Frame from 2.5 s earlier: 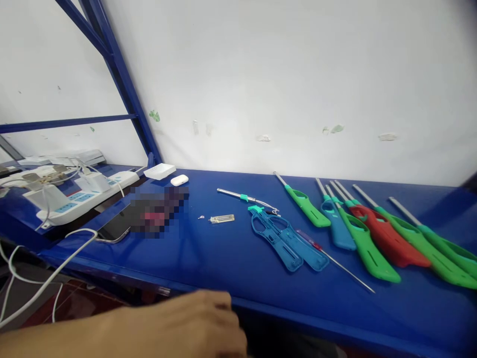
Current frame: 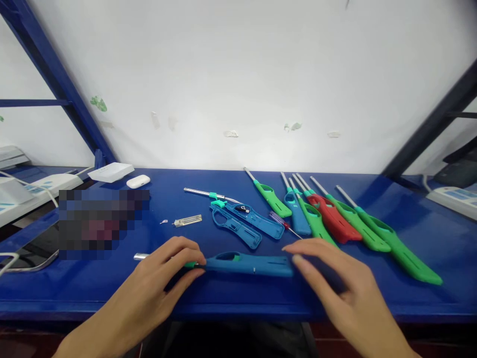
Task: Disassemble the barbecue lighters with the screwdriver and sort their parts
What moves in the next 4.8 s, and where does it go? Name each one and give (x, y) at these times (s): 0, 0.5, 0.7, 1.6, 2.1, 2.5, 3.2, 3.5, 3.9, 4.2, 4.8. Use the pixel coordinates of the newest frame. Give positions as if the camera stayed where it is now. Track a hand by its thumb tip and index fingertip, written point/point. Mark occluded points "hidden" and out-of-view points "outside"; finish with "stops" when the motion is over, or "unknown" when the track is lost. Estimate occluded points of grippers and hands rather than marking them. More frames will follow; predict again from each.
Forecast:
red and clear handled screwdriver: (287, 227) (283, 224) (289, 223) (313, 238) (316, 247) (313, 251) (303, 246) (304, 248) (304, 252) (311, 250) (306, 245)
left hand: (198, 265)/(204, 264) (227, 275)/(243, 255) (234, 272)/(248, 244) (234, 273)/(249, 248) stops
right hand: (295, 259)/(288, 254) (292, 231)/(291, 235) (303, 226)/(303, 236) (299, 246)/(298, 243) (304, 258)/(300, 254) (308, 263)/(329, 210) (295, 260)/(311, 209) unknown

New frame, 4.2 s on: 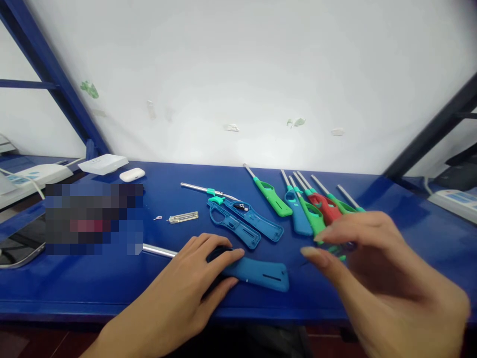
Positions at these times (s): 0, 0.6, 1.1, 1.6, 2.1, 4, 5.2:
red and clear handled screwdriver: (319, 256) (314, 250) (314, 248) (317, 250) (311, 250) hidden hidden
right hand: (314, 242)/(318, 237) (318, 242)/(318, 239) (330, 238)/(328, 217) (309, 247)/(320, 232) (311, 248)/(315, 225) unknown

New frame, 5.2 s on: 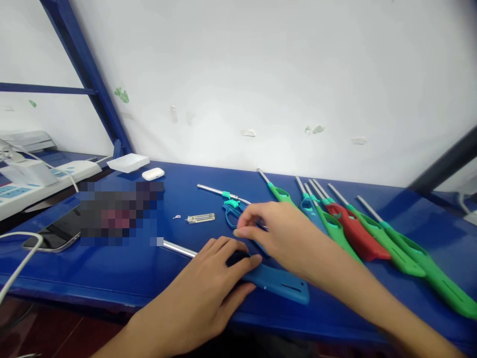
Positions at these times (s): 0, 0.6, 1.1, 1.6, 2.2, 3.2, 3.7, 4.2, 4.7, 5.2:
blue barbecue lighter body: (268, 279) (266, 280) (265, 278) (264, 273) (266, 270) (278, 273) (277, 273) (279, 272) (282, 272) (282, 274)
red and clear handled screwdriver: hidden hidden (280, 225) (329, 261) (340, 260) stops
left hand: (249, 284)/(268, 261) (251, 288)/(266, 264) (250, 284)/(266, 258) (237, 276)/(253, 270) (223, 267)/(241, 260) (228, 268)/(247, 264) (240, 270)/(247, 269) (242, 274)/(250, 270) (246, 275)/(252, 270) (250, 278)/(255, 274)
right hand: (241, 228)/(243, 238) (185, 210)/(189, 202) (266, 181)/(243, 189) (348, 302)/(332, 288) (302, 300)/(308, 299) (307, 293)/(312, 293) (311, 293)/(313, 294) (312, 287)/(311, 290) (319, 288)/(313, 275) (314, 318)/(312, 285)

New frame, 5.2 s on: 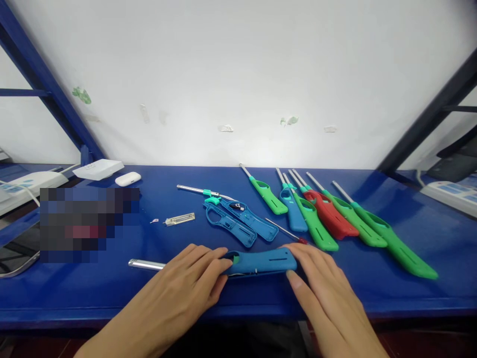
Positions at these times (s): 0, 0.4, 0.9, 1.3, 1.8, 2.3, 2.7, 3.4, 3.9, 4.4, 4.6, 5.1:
blue barbecue lighter body: (253, 265) (253, 265) (250, 268) (249, 270) (241, 279) (240, 277) (232, 276) stops
blue lighter casing cover: hidden hidden (253, 260) (250, 258) (248, 255) (245, 252) (236, 249) (231, 265) stops
metal nozzle tube with green collar and wires: hidden hidden hidden hidden (148, 279) (142, 279) (135, 273) (179, 260) (187, 242) (181, 243) (181, 243) (165, 246)
clear lighter fuel tank: hidden hidden hidden hidden (265, 271) (263, 265) (260, 265) (253, 259) (256, 251) (260, 250) (262, 251) (265, 250)
green lighter trigger: hidden hidden hidden hidden (218, 280) (218, 276) (213, 269) (213, 269) (220, 262) (175, 215) (175, 224) (172, 226)
left hand: (222, 273)/(232, 268) (222, 273)/(232, 268) (212, 275)/(233, 261) (194, 269)/(231, 258) (193, 264)/(226, 250) (206, 257)/(227, 246) (207, 253)/(224, 244) (206, 267)/(211, 266) (205, 261)/(216, 260) (165, 219)/(167, 220) (165, 220)/(167, 222) (228, 253)/(241, 239)

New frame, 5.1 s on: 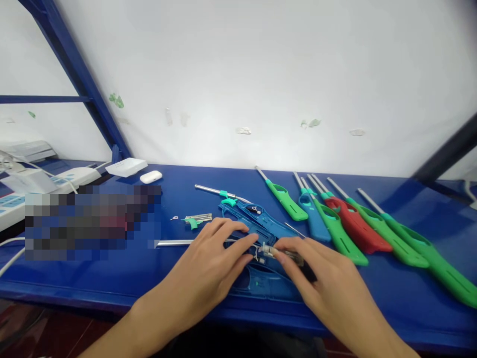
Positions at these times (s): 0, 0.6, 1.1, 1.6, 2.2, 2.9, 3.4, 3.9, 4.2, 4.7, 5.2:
blue barbecue lighter body: (262, 284) (262, 284) (262, 284) (262, 284) (262, 284) (261, 298) (269, 291) (250, 298) stops
metal nozzle tube with green collar and wires: (188, 243) (186, 247) (186, 249) (184, 248) (185, 247) (178, 249) (178, 246) (201, 246) (201, 244) (203, 238) (228, 177)
clear lighter fuel tank: (285, 256) (277, 257) hidden hidden (287, 254) (291, 254) (294, 253) (273, 281) stops
left hand: (247, 255)/(260, 242) (244, 251)/(254, 256) (247, 253)/(254, 258) (239, 253)/(250, 254) (239, 249)/(255, 245) (225, 266)/(238, 259) (229, 255)/(239, 253) (210, 246)/(213, 247) (209, 243)/(212, 246) (212, 236)/(220, 239) (239, 181)/(238, 180)

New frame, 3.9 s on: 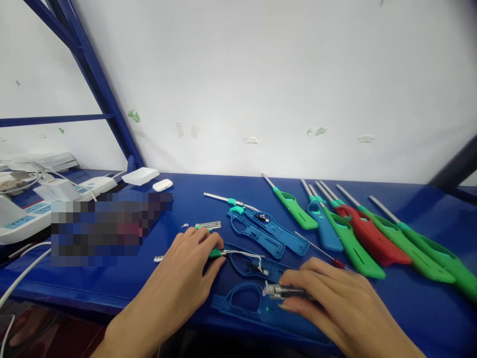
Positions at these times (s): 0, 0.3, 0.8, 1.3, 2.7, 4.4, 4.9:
metal nozzle tube with green collar and wires: (212, 254) (212, 252) (215, 245) (237, 186) (247, 194) stops
clear lighter fuel tank: (285, 291) (287, 291) (286, 291) (288, 289) (298, 286) (284, 310) hidden
left hand: (220, 254)/(223, 255) (219, 251)/(222, 254) (225, 244)/(232, 247) (248, 189)/(247, 189) (278, 270)/(286, 280) (277, 268)/(259, 309) (203, 227)/(191, 249)
right hand: (286, 302)/(283, 290) (280, 297)/(279, 287) (283, 296)/(279, 288) (283, 292)/(279, 285) (290, 285)/(288, 278) unknown

